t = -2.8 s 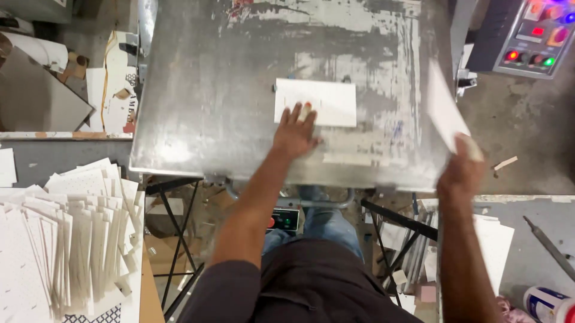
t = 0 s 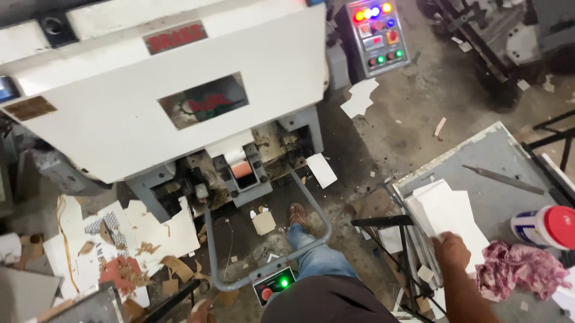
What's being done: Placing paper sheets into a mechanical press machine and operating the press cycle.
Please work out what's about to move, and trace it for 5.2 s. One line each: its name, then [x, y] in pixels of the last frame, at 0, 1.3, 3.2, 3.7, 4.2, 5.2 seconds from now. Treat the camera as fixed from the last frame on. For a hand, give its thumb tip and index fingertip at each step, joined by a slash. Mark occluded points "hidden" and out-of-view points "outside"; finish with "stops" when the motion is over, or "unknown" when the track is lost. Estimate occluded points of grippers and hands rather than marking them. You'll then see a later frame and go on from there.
white printed paper sheet: [452, 224] [231, 179] hidden hidden [204, 144] [170, 279]
left hand: [210, 306]/[210, 293] [227, 271]/[230, 252] outside/[157, 321] [175, 316]/[171, 302] [214, 210]/[214, 193] [167, 308]/[168, 289]
right hand: [438, 235]/[445, 234] [255, 193]/[245, 186] unknown

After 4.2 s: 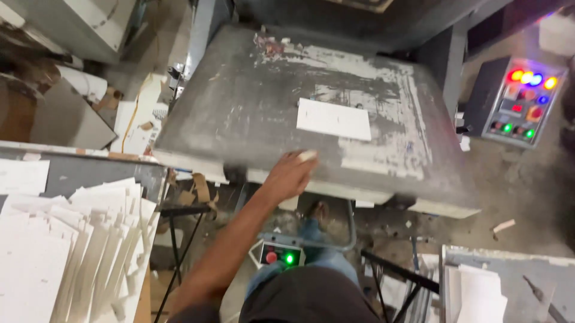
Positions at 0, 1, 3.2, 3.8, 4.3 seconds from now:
white printed paper sheet: [333, 119] [246, 210] hidden hidden hidden
white printed paper sheet: hidden [326, 163] hidden [326, 166] [281, 212]
white printed paper sheet: hidden hidden [547, 301] [384, 145] [328, 160]
left hand: [306, 178]/[314, 164] [226, 230]/[235, 216] [272, 197]/[282, 189] [326, 208]/[321, 178] [266, 226]/[277, 215]

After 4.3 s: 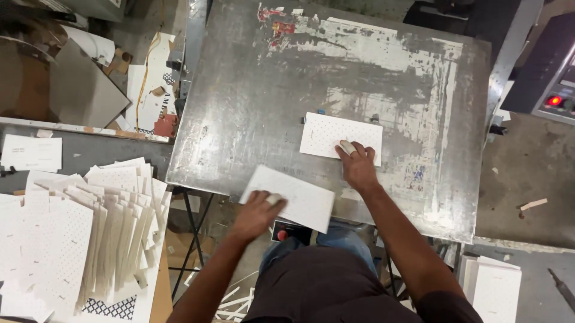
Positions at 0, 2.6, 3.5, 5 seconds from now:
white printed paper sheet: [341, 139] hidden [313, 200] hidden
left hand: [272, 211]/[284, 200] [318, 145]/[331, 134] [299, 215]/[309, 203] unknown

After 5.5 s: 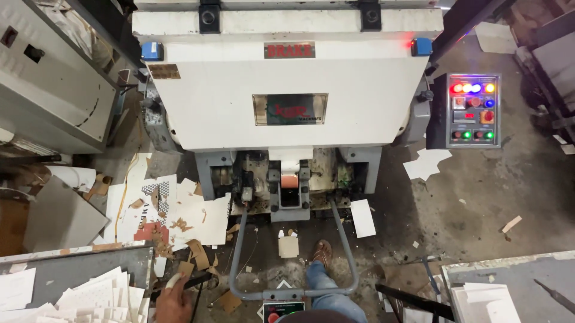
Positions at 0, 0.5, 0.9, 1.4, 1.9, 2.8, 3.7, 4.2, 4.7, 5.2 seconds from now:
white printed paper sheet: hidden hidden [300, 157] [295, 238] [229, 262] outside hidden hidden hidden hidden
white printed paper sheet: hidden [547, 279] [433, 161] [314, 196] [302, 190] [289, 108] hidden hidden [302, 186] [274, 245]
white printed paper sheet: hidden hidden hidden hidden hidden hidden outside [539, 301] [399, 170] [302, 188]
left hand: [182, 294]/[185, 277] [236, 234]/[242, 221] [306, 191]/[304, 170] [296, 270]/[291, 245] [214, 279]/[222, 263] outside [204, 288]/[205, 273] [252, 240]/[262, 227] [309, 225]/[299, 200] [262, 274]/[270, 257]

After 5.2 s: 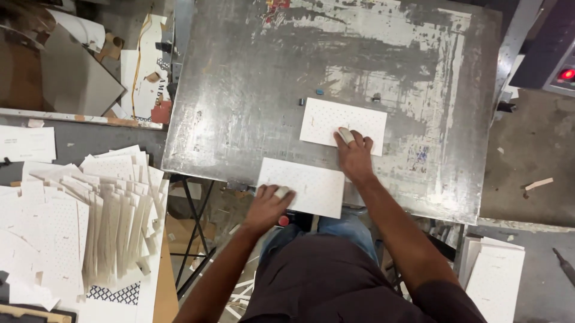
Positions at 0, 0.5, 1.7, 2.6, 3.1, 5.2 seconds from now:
white printed paper sheet: [301, 188] [238, 154] [52, 237] hidden hidden hidden
white printed paper sheet: [343, 127] [340, 121] hidden hidden [341, 130] [13, 247]
white printed paper sheet: hidden hidden [485, 271] [496, 292] [531, 203] hidden
left hand: [281, 206]/[291, 192] [225, 174]/[235, 159] [87, 259]/[66, 245] [238, 150]/[250, 136] [341, 169]/[336, 138] [99, 248]/[81, 224]
right hand: [342, 148]/[337, 135] [332, 142]/[339, 116] [461, 268]/[514, 278] [469, 307]/[477, 309] [525, 245]/[519, 243] unknown

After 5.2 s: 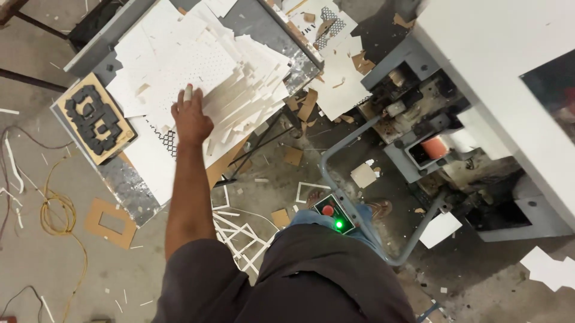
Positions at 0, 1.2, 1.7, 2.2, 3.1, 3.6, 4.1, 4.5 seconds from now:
white printed paper sheet: [191, 72] [201, 99] hidden hidden hidden hidden hidden hidden
white printed paper sheet: hidden [562, 149] [475, 180] [444, 205] [189, 87] hidden hidden hidden
white printed paper sheet: hidden hidden [492, 206] [471, 196] hidden hidden hidden hidden
left hand: [199, 120]/[202, 92] [431, 191]/[451, 191] [410, 229]/[427, 199] [395, 242]/[412, 208] [163, 118]/[167, 112] unknown

